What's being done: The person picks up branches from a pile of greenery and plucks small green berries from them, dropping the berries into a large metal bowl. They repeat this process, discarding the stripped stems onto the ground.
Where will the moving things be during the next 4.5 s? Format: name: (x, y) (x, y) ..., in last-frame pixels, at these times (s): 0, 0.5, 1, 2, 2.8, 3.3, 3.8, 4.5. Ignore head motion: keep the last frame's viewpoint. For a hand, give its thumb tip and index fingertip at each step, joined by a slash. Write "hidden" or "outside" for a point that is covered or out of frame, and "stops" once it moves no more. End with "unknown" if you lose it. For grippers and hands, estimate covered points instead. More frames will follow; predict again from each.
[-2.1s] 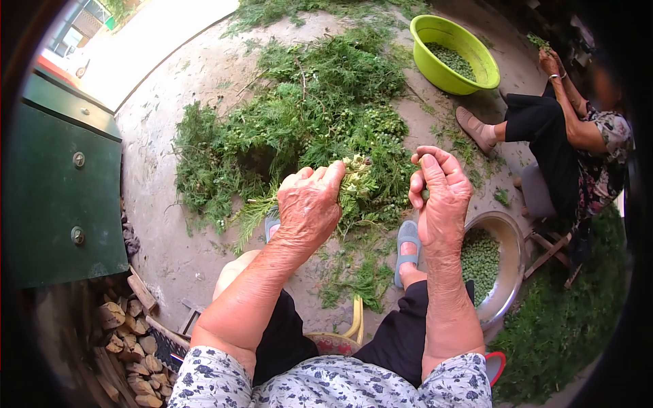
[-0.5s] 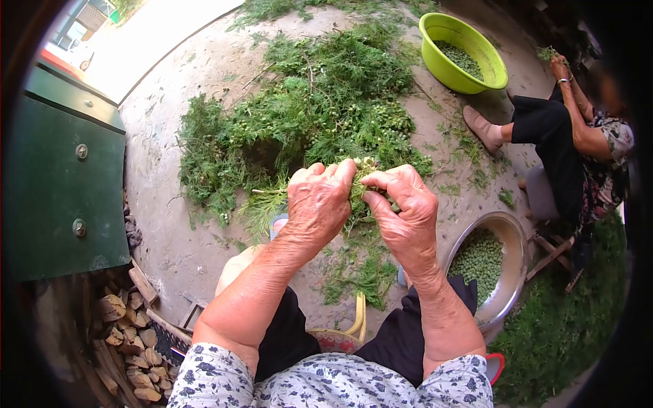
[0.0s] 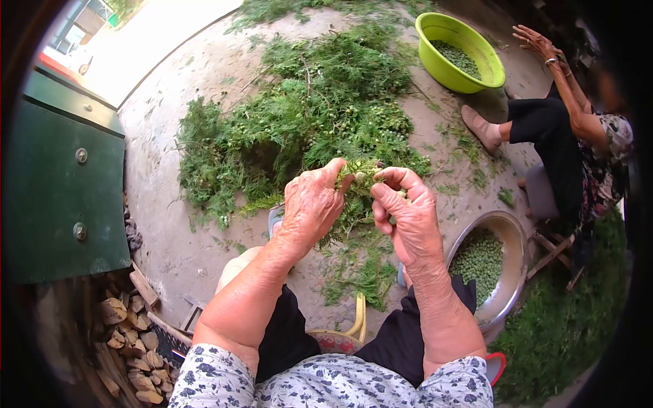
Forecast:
green cypress sprig with berries: (351, 182) (353, 183) (348, 179) (348, 185) (353, 184) (312, 173) (342, 176) (362, 192)
handful of small green berries: (400, 194) (400, 196) (389, 195) hidden (448, 182) (503, 252) hidden hidden
left hand: (349, 176)/(340, 170) (351, 172)/(339, 171) (363, 179)/(359, 166) (365, 179)/(359, 177) (352, 158)/(362, 170) (291, 136)/(314, 142) (328, 150)/(345, 163) (376, 185)/(374, 181)
right hand: (382, 184)/(382, 176) (377, 186)/(378, 176) (365, 190)/(367, 184) (381, 177)/(382, 168) (452, 157)/(446, 149) (528, 237)/(519, 240) (464, 179)/(457, 170) (402, 187)/(404, 185)

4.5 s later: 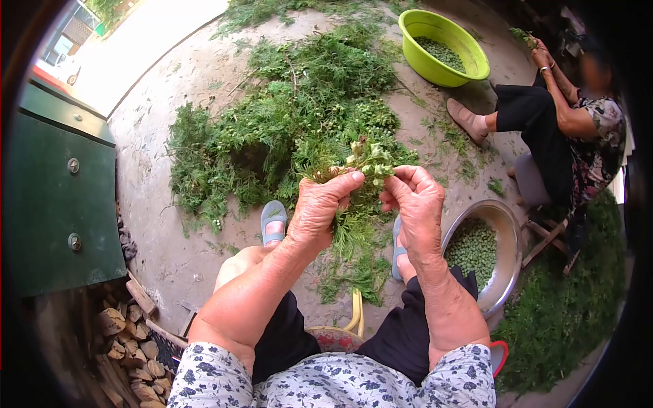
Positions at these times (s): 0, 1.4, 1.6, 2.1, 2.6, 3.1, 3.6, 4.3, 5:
handful of small green berries: hidden hidden hidden hidden (415, 159) (403, 168) hidden hidden hidden
left hand: (363, 174)/(361, 170) (367, 180)/(360, 163) (367, 181)/(360, 164) (365, 175)/(362, 170) (359, 175)/(355, 175) (351, 165)/(346, 163) (361, 175)/(355, 160) (371, 190)/(365, 169) (361, 175)/(357, 171)
right hand: (389, 176)/(390, 173) (376, 185)/(375, 181) (376, 186)/(375, 184) (402, 166)/(402, 158) (419, 161)/(417, 156) (414, 163)/(402, 149) (381, 186)/(392, 145) (382, 194)/(400, 142) (402, 164)/(394, 167)

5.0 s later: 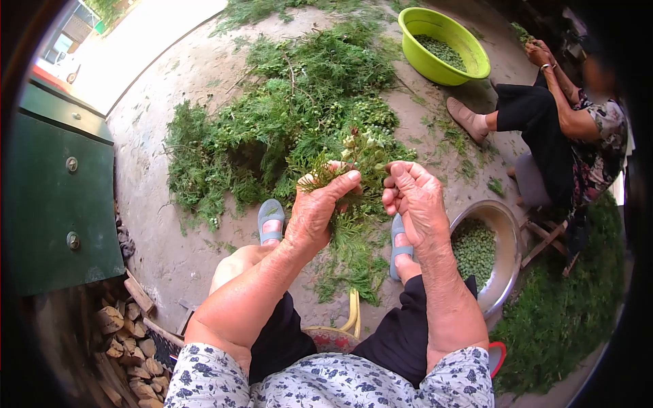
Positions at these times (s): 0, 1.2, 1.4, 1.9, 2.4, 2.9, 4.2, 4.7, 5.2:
green cypress sprig with berries: (345, 171) (341, 176) (342, 172) (350, 182) (348, 186) (340, 181) (343, 190) (348, 179) (373, 188)
handful of small green berries: hidden hidden (399, 170) (399, 171) (401, 171) (402, 171) (398, 174) (434, 196) (399, 213)
left hand: (357, 176)/(352, 171) (356, 179)/(351, 164) (352, 175)/(349, 167) (351, 167)/(356, 173) (353, 175)/(354, 177) (339, 165)/(344, 170) (352, 178)/(351, 179) (368, 191)/(363, 171) (386, 208)/(382, 183)
right hand: (399, 164)/(391, 167) (383, 179)/(380, 175) (408, 167)/(401, 159) (395, 168)/(390, 156) (387, 173)/(386, 168) (409, 162)/(404, 157) (394, 178)/(395, 171) (434, 200)/(427, 193) (394, 218)/(388, 213)

